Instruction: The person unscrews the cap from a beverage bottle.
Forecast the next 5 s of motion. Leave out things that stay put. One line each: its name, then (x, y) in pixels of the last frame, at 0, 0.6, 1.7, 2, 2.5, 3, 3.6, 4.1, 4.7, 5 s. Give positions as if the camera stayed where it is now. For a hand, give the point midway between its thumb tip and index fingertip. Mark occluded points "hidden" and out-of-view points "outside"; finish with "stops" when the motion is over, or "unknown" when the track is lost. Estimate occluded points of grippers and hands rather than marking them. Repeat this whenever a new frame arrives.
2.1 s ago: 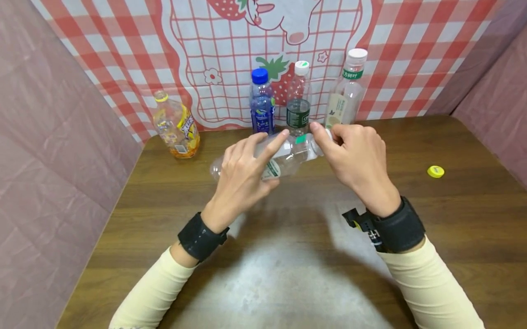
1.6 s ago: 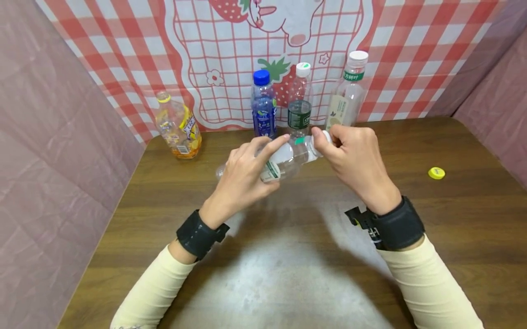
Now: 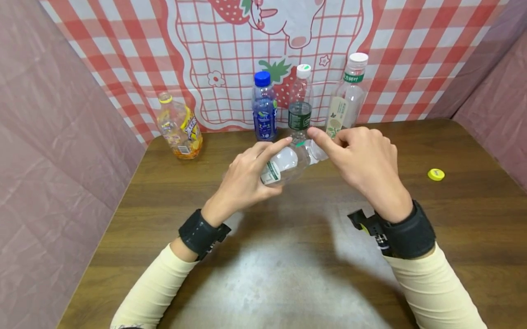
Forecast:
wide white bottle cap: (324, 142) (323, 140) (326, 144) (325, 146) (324, 142) (325, 143) (325, 142) (327, 145) (395, 156) (443, 178)
right hand: (333, 149) (320, 143) (332, 140) (329, 141) (321, 142) (323, 143) (327, 147) (328, 148) (394, 162) (437, 178)

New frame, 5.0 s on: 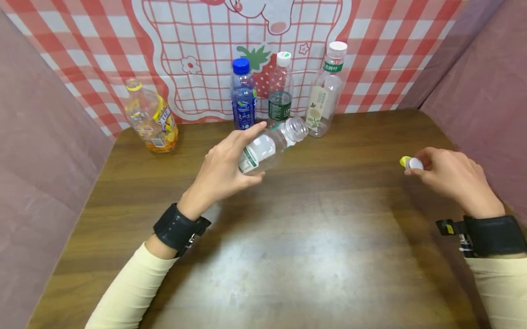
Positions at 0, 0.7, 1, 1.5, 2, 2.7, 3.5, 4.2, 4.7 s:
clear tea bottle with white and green label: (256, 152) (255, 151) (256, 151) (253, 147) (240, 140) (205, 114) (197, 102) stops
wide white bottle cap: (415, 165) (420, 174) stops
left hand: (269, 151) (269, 150) (269, 150) (264, 144) (251, 137) (211, 102) (201, 91) (200, 95) (241, 125)
right hand: (410, 166) (418, 174) (417, 173) (375, 135) (288, 130) (297, 132) stops

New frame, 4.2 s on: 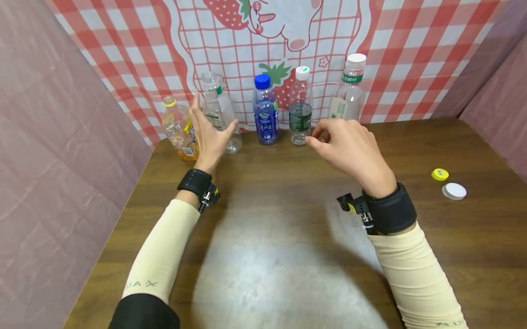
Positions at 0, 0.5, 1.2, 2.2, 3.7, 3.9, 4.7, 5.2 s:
blue-labelled plastic bottle: (265, 112) (265, 112) (266, 112) (265, 120) (274, 166) (275, 166) (273, 167) (267, 163)
blue bottle cap: (262, 81) (262, 81) (262, 82) (272, 85) (314, 147) (312, 148) (308, 148) (307, 148)
left hand: (223, 108) (259, 135) (272, 97) (278, 109) (298, 161) (298, 161) (295, 164) (293, 158)
right hand: (312, 141) (314, 141) (320, 140) (320, 135) (320, 149) (317, 150) (313, 149) (311, 152)

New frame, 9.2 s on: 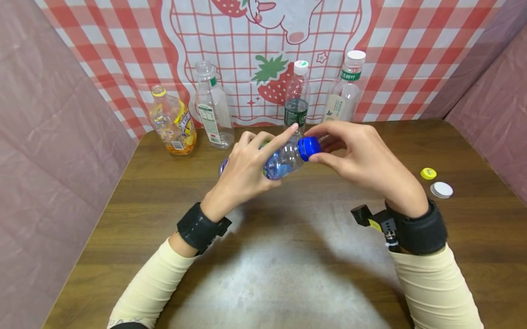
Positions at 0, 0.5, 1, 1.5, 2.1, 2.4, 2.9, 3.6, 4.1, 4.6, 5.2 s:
blue-labelled plastic bottle: (271, 162) (273, 162) (271, 162) (272, 162) (277, 163) (277, 162) (276, 162) (275, 160) (263, 151) (255, 145) (262, 112)
blue bottle cap: (311, 148) (311, 146) (309, 145) (311, 144) (332, 144) (405, 154) (423, 181) (422, 184) (426, 185) stops
left hand: (294, 157) (296, 158) (294, 156) (294, 157) (295, 158) (294, 158) (294, 157) (292, 155) (281, 144) (267, 132) (269, 100)
right hand: (313, 149) (311, 144) (314, 145) (312, 146) (336, 148) (403, 157) (426, 181) (421, 178) (329, 145) (303, 155) (319, 157)

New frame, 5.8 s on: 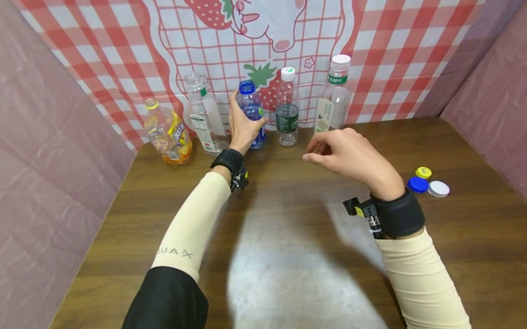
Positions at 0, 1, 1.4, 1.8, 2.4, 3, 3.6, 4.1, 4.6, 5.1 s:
water bottle with dark green label and white cap: (287, 107) (287, 107) (287, 107) (287, 107) (291, 107) (276, 130) (259, 161) (254, 164) (260, 167) (261, 169)
left hand: (258, 104) (264, 129) (295, 115) (295, 95) (299, 99) (289, 125) (275, 156) (275, 155) (279, 159) (282, 163)
right hand: (311, 158) (312, 157) (316, 154) (317, 154) (319, 153) (316, 152) (311, 140) (304, 149) (311, 147) (310, 147)

